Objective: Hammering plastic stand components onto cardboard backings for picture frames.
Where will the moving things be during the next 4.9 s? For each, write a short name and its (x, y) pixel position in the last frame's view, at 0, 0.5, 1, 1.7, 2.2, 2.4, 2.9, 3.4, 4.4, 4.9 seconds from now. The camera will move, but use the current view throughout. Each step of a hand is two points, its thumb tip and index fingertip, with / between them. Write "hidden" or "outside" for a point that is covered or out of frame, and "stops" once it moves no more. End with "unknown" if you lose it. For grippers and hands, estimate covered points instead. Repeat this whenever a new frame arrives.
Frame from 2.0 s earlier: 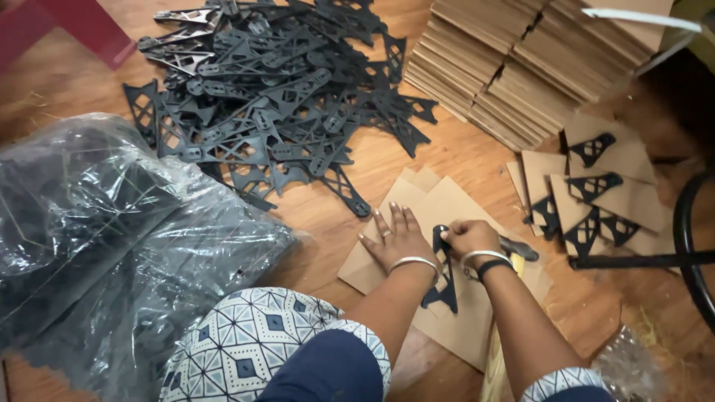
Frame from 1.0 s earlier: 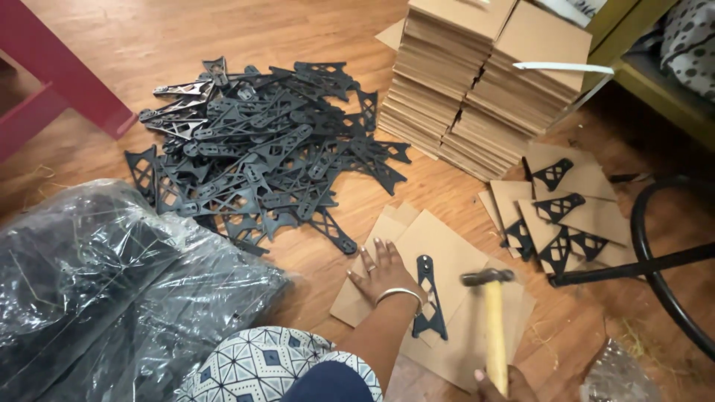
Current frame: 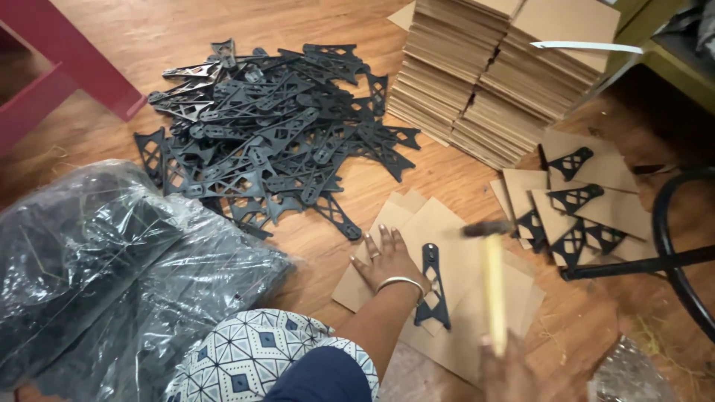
wooden-handled hammer: (494, 285) (504, 274) (523, 287) (510, 303) (505, 302) (506, 301) (498, 300) (522, 272) (468, 311) (479, 302)
cardboard backing sheet: (431, 260) (431, 260) (431, 260) (435, 264) (447, 231) (431, 270) (428, 264) stops
left hand: (435, 285)/(391, 227) (435, 288)/(392, 230) (434, 288)/(390, 230) (467, 316)/(452, 271) (442, 220)/(436, 216) (402, 257)/(398, 229) (431, 311)/(404, 236) stops
right hand: (488, 342)/(502, 332) (491, 335)/(510, 319) (487, 347)/(508, 335) (481, 320)/(482, 336) (482, 317)/(483, 332) (493, 326)/(496, 332) (492, 361)/(502, 348) (500, 341)/(506, 331) (473, 360)/(490, 357) (464, 349)/(467, 352)

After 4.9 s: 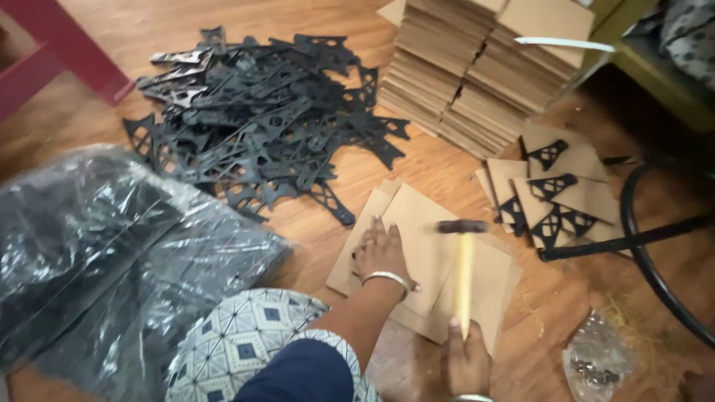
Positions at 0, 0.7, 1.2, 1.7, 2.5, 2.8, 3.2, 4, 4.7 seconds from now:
wooden-handled hammer: (464, 281) (501, 291) stops
black plastic stand: hidden (580, 226) (563, 155) stops
cardboard backing sheet: (413, 248) (555, 210) (553, 142) stops
cardboard backing sheet: (545, 27) (545, 27) (545, 27) outside (473, 116) (451, 159) (452, 167) (435, 254) (433, 230)
white packing strap: (567, 42) (567, 42) (567, 42) (534, 47) (588, 16) stops
left hand: (419, 286)/(392, 219) (446, 209)/(406, 185) (418, 204)/(391, 194) (423, 199)/(399, 190) (405, 176)/(383, 173) (396, 181)/(372, 179) (320, 116)/(316, 117) (278, 95)/(243, 60) (386, 158)/(340, 35)
right hand: (450, 323)/(452, 327) (549, 259)/(552, 256) (544, 75)/(549, 69) (514, 62)/(551, 42) unknown

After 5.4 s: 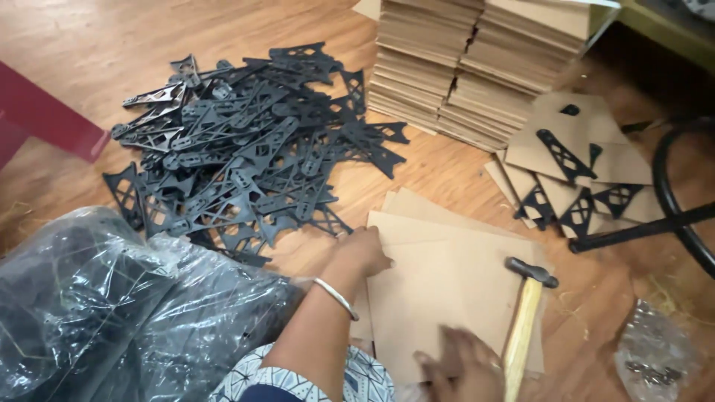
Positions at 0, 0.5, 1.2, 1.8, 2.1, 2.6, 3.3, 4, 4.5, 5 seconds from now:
cardboard backing sheet: (430, 307) (437, 281) (455, 295) (435, 281) (433, 260) (431, 260) (428, 254) (435, 263) stops
black plastic stand: hidden hidden (463, 254) (482, 269) (452, 283) (432, 286) (430, 276) (430, 287) stops
left hand: (392, 268)/(373, 237) (322, 207)/(291, 204) (428, 235)/(419, 226) (431, 299)/(402, 243) (392, 266)/(405, 232) (402, 271)/(423, 232) (426, 289)/(418, 252) (426, 305)/(414, 242) (426, 302)/(421, 249) (426, 306)/(422, 251)
right hand: (430, 356)/(453, 331) (437, 322)/(461, 289) (498, 276)/(503, 243) (510, 296)/(507, 293) (469, 317)/(467, 315) (453, 321)/(454, 322) (450, 306)/(452, 306) (450, 318)/(449, 316) (450, 314)/(449, 312) (449, 308)/(452, 314)

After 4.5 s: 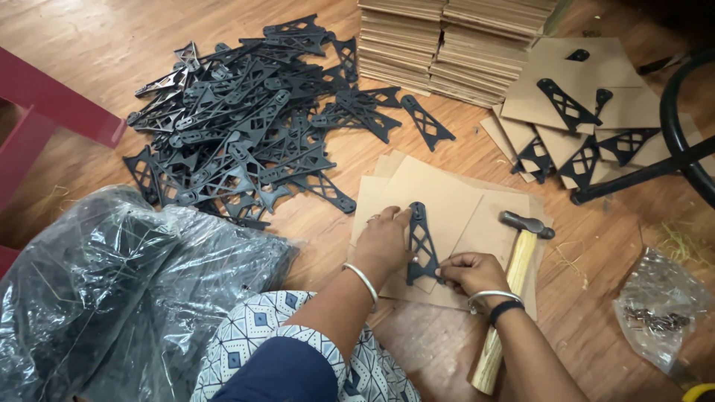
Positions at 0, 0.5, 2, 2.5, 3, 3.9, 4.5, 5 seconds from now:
left hand: (414, 260)/(408, 210) (414, 263)/(409, 211) (413, 243)/(396, 206) (413, 247)/(395, 206) (418, 246)/(395, 204) (409, 238)/(392, 199) stops

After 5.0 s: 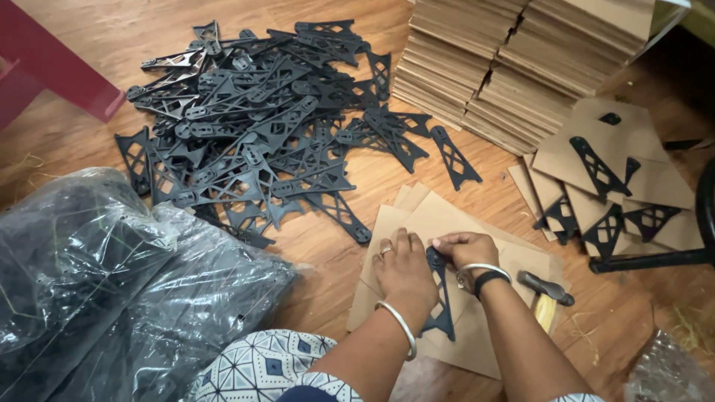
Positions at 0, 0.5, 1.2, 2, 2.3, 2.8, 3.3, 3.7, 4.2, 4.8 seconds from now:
wooden-handled hammer: (543, 316) (543, 316) (501, 314) (475, 289) (515, 295) (525, 329) stops
left hand: (425, 279)/(409, 231) (422, 278)/(409, 233) (421, 277)/(408, 228) (421, 276)/(409, 228) (421, 275)/(410, 227) (432, 285)/(409, 230) (438, 291)/(412, 231) (428, 283)/(413, 231) (427, 281)/(411, 232) (433, 274)/(411, 231)
right hand: (434, 241)/(437, 242) (457, 237)/(463, 249) (491, 366)/(499, 355) (490, 333)/(515, 311) (499, 335)/(522, 313) (609, 377)/(583, 373) (644, 395)/(656, 399) (704, 371)/(696, 371) (537, 298)/(531, 295) (449, 256)/(448, 263)

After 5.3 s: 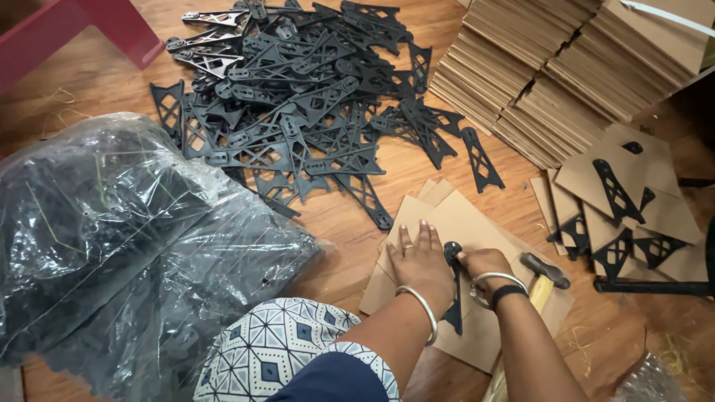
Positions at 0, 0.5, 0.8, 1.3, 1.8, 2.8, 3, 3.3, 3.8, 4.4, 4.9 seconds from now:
wooden-handled hammer: (537, 301) (537, 301) (536, 323) (529, 325) (535, 321) (590, 331) (505, 337) (586, 332) (627, 354) (582, 359) (654, 355)
cardboard backing sheet: (455, 259) (455, 259) (455, 259) (455, 259) (455, 259) (455, 259) (455, 259) (453, 259) (467, 262) (475, 279) (468, 274)
black plastic stand: (454, 289) (454, 289) (454, 289) (454, 289) (454, 289) (454, 289) (454, 289) (459, 261) (456, 272) hidden hidden
left hand: (440, 262)/(429, 224) (444, 267)/(429, 223) (441, 270)/(429, 220) (442, 277)/(420, 221) (446, 276)/(423, 220) (440, 274)/(419, 220) (447, 283)/(422, 223) (468, 296)/(456, 239) (484, 296)/(491, 266) (458, 319)/(447, 236) (451, 319)/(441, 235)
right hand: (458, 255)/(460, 268) (466, 254)/(463, 260) (498, 331)/(530, 340) (498, 371)/(518, 354) (496, 361)/(508, 341) (514, 357)/(530, 345) (480, 368)/(492, 355) (491, 331)/(511, 338) (492, 335)/(515, 347) (506, 367)/(522, 367) (534, 358)/(558, 353)

